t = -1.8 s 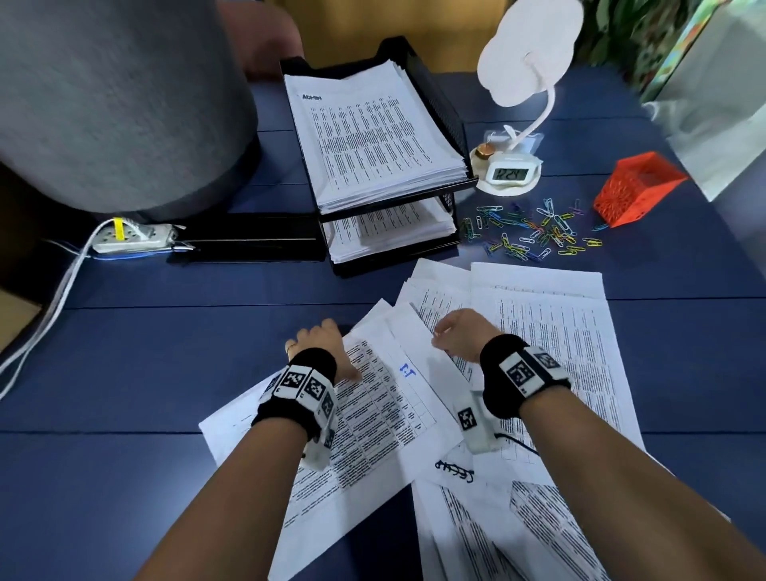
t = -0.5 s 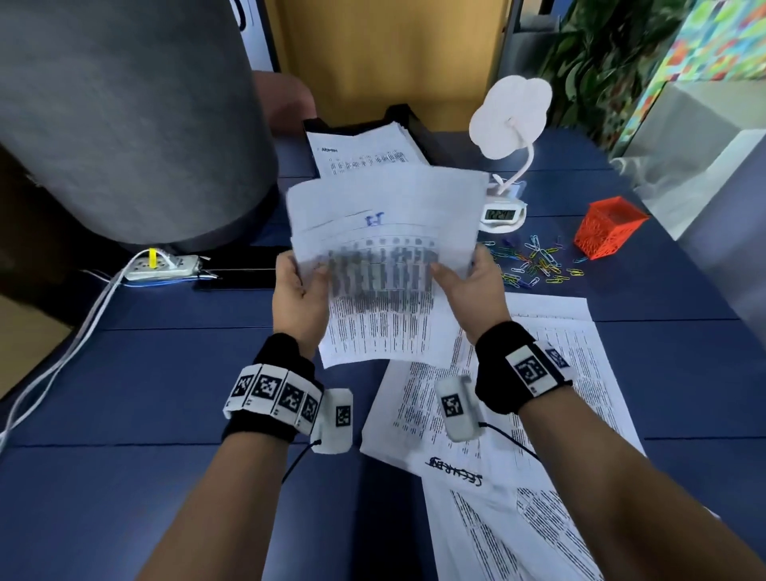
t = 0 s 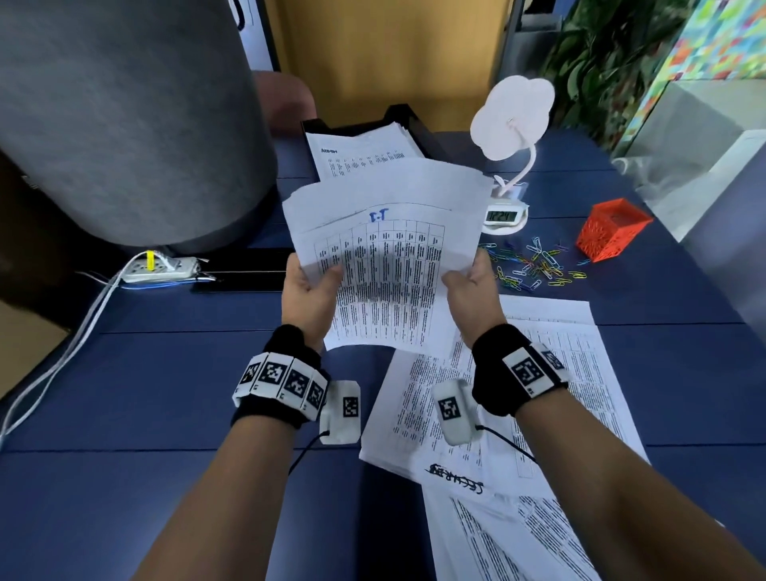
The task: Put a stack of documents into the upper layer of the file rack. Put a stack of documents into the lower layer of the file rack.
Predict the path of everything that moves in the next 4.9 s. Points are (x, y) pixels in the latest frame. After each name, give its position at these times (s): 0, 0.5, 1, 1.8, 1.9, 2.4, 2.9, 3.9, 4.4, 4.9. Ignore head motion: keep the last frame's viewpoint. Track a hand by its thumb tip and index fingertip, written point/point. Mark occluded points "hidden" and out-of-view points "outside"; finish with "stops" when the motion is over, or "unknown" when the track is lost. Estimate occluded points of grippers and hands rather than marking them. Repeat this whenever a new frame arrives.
document stack with blue IT heading: (388, 254) (378, 240) (385, 215) (381, 167) (379, 169) (384, 178) stops
unlabelled printed document stack: (574, 371) (574, 371) (574, 371) (574, 371) (574, 371) (574, 371) (574, 371) (572, 394) (572, 290) (535, 268)
left hand: (340, 266)/(326, 242) (333, 265)/(334, 263) (345, 242)/(330, 229) (364, 333)/(333, 305) (367, 351)/(335, 316) (367, 370)/(338, 323) (413, 357)/(400, 334) (483, 374)/(480, 369) (472, 299)/(462, 289) (454, 301)/(443, 294)
right hand: (450, 277)/(451, 263) (449, 324)/(442, 307) (455, 295)/(451, 290) (445, 214)/(451, 199) (445, 208)/(446, 200) (461, 214)/(466, 201) (533, 323)/(536, 317) (585, 376)/(597, 372) (573, 304)/(578, 297) (558, 321)/(554, 297)

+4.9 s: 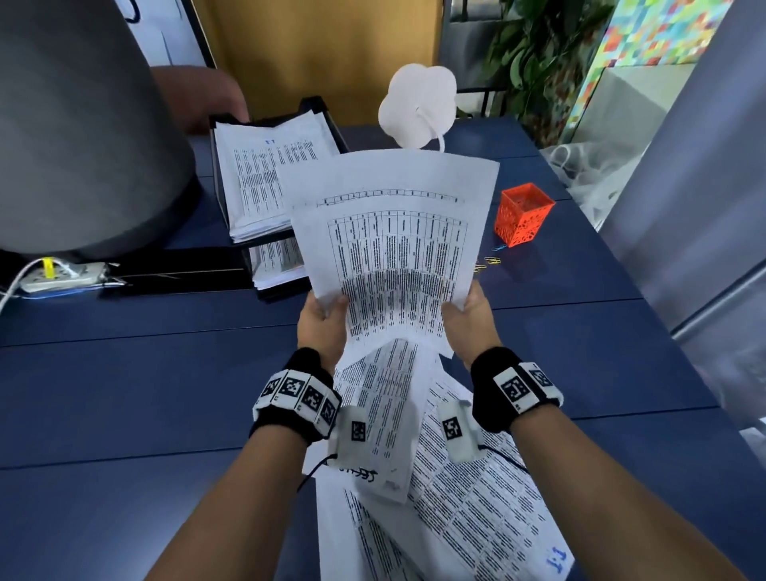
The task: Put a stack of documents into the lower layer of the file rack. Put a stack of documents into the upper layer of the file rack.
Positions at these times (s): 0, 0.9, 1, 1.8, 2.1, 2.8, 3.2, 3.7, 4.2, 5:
unlabelled printed document stack: (393, 254) (333, 328) (332, 328) (317, 272) (300, 256) (297, 249) (305, 250) stops
document stack marked HR and Security: (383, 407) (383, 407) (383, 407) (383, 407) (383, 407) (383, 407) (383, 407) (338, 366) (351, 376) (292, 271)
left hand: (342, 291)/(337, 285) (303, 350)/(291, 356) (303, 352)/(290, 360) (288, 346)/(290, 339) (277, 306)/(278, 298) (293, 350)/(271, 306) (292, 349)/(272, 307) (327, 351)/(295, 341) (332, 367)/(311, 355) (269, 285)/(267, 274)
right hand: (446, 305)/(443, 282) (419, 368)/(407, 362) (420, 370)/(408, 364) (382, 305)/(378, 302) (362, 273)/(366, 270) (340, 253)/(341, 246) (356, 260)/(357, 262) (420, 323)/(426, 320) (419, 349)/(424, 327) (386, 289)/(383, 279)

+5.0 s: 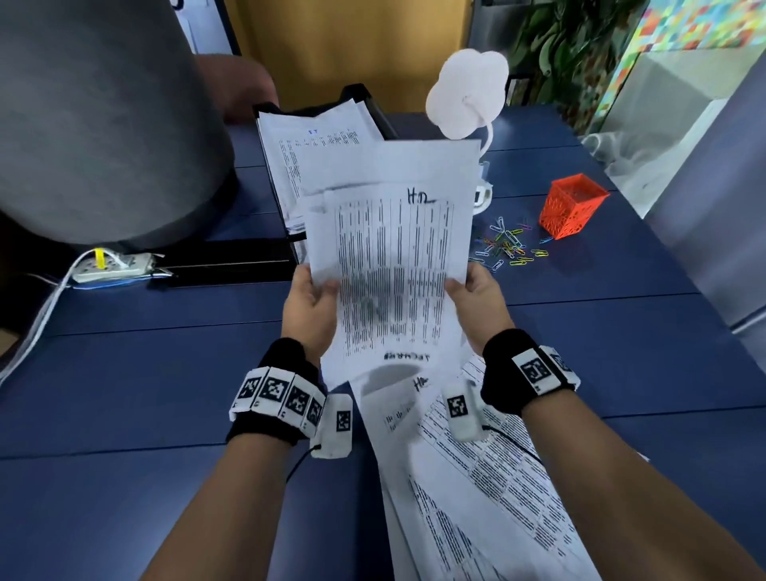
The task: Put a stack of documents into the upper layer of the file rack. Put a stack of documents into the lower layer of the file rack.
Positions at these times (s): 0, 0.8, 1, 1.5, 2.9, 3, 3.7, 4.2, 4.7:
document stack marked HR and Security: (389, 261) (359, 248) (335, 210) (334, 175) (336, 161) stops
document stack with blue IT at its foot: (491, 479) (491, 479) (491, 479) (491, 479) (491, 479) (491, 479) (491, 479) (499, 452) (487, 409)
left hand: (336, 276)/(333, 265) (309, 282)/(307, 275) (292, 257)/(292, 247) (297, 253)/(271, 223) (308, 223)/(303, 231) (315, 237)/(304, 236) (421, 351)/(406, 337) (441, 400)/(426, 367) (428, 346)/(375, 314)
right hand: (448, 281)/(445, 271) (419, 302)/(416, 286) (413, 310)/(413, 308) (408, 257)/(407, 253) (420, 188)/(421, 182) (436, 211)/(433, 206) (513, 342)/(514, 333) (514, 386)/(515, 362) (525, 359)/(521, 350)

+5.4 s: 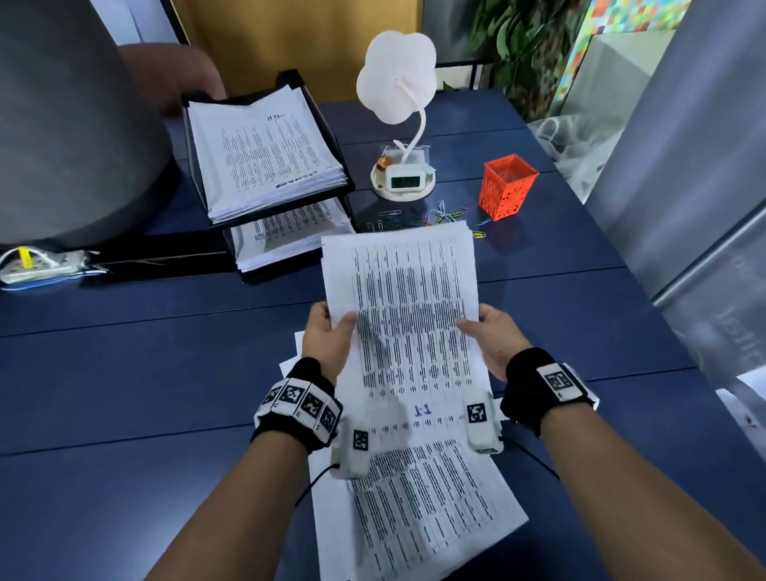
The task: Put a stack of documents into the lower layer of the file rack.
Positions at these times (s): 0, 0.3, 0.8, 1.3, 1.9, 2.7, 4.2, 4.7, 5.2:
document stack with blue IT at its foot: (407, 329) (383, 226) (379, 259) (349, 239) (326, 295) (282, 234) (280, 228) stops
document stack marked ADMIN: (407, 497) (407, 497) (407, 497) (407, 497) (407, 497) (407, 497) (407, 497) (412, 440) (391, 423)
left hand: (350, 312)/(344, 313) (318, 259)/(317, 252) (332, 273)/(324, 260) (292, 255)/(294, 252) (277, 315)/(272, 314) (244, 273)/(246, 266) (328, 379)/(309, 321) (318, 341)/(293, 337) (323, 376)/(308, 377)
right hand: (456, 322)/(452, 312) (439, 245)/(439, 233) (428, 274)/(426, 246) (410, 298)/(408, 297) (395, 320)/(389, 318) (344, 246)/(340, 240) (408, 365)/(415, 317) (409, 364)/(416, 315) (402, 349)/(426, 308)

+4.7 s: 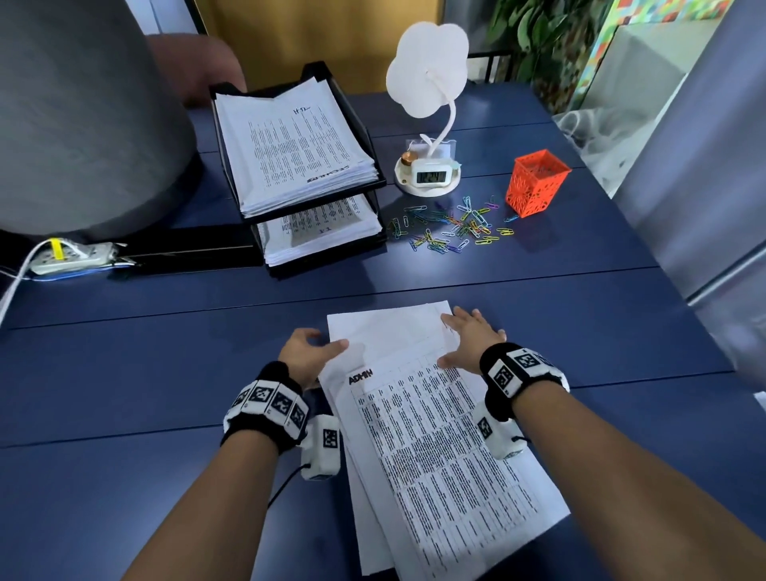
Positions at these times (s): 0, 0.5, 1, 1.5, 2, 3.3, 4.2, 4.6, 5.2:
document stack marked ADMIN: (433, 437) (412, 421) (379, 348) (350, 221) (351, 224) (347, 272) (352, 310) (330, 285) (316, 245)
left hand: (349, 338)/(321, 334) (352, 373)/(337, 373) (320, 316)/(310, 314) (278, 236)/(267, 226) (282, 219)/(271, 209) (297, 268)/(290, 264) (303, 353)/(303, 347) (284, 318)/(279, 315) (295, 299)/(260, 279)
right hand: (438, 363)/(444, 313) (431, 347)/(455, 306) (430, 313)/(430, 308) (407, 225)/(409, 201) (407, 221)/(413, 193) (405, 251)/(396, 240) (401, 293)/(393, 286) (386, 314)/(382, 307) (383, 273)/(375, 257)

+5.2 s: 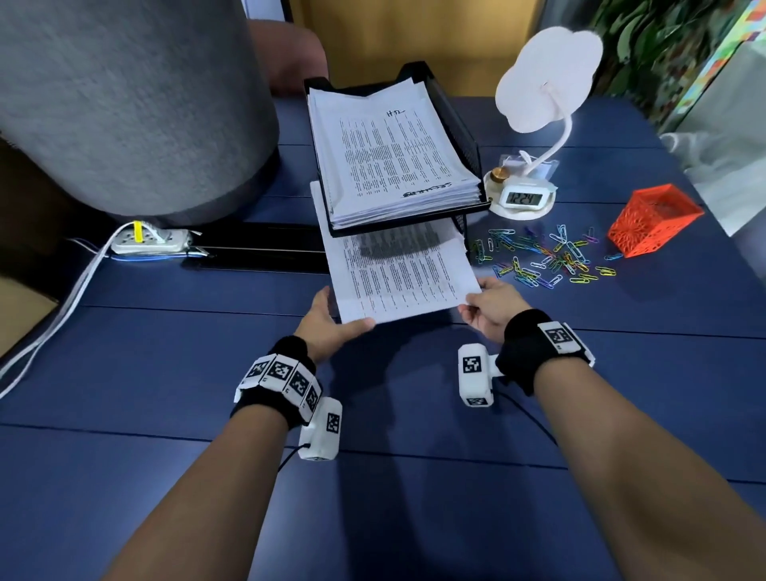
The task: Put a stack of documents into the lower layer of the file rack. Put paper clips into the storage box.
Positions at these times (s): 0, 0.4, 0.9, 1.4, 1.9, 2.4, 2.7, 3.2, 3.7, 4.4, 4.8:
document stack marked ADMIN: (399, 264) (402, 244) stops
orange mesh storage box: (652, 220) (652, 220) (652, 220) (652, 220) (652, 220) (657, 212) (654, 216) (570, 233) (504, 296) (531, 305) (532, 306)
left hand: (375, 322)/(335, 291) (370, 365)/(327, 308) (370, 366)/(323, 307) (387, 347)/(352, 304) (484, 348)/(458, 294) (483, 352)/(461, 285) (482, 351)/(464, 281) (492, 316)/(475, 292) (478, 265)/(483, 280) (504, 277)/(512, 275) (526, 287)/(523, 278)
right hand: (470, 304)/(463, 286) (459, 258)/(459, 247) (448, 237)/(451, 232) (497, 256)/(486, 256) (571, 264)/(567, 267) (639, 237)/(663, 207) (646, 228)/(654, 217) (584, 245)/(577, 239) (524, 307)/(512, 297) (588, 289)/(571, 278) (575, 260)/(591, 248)

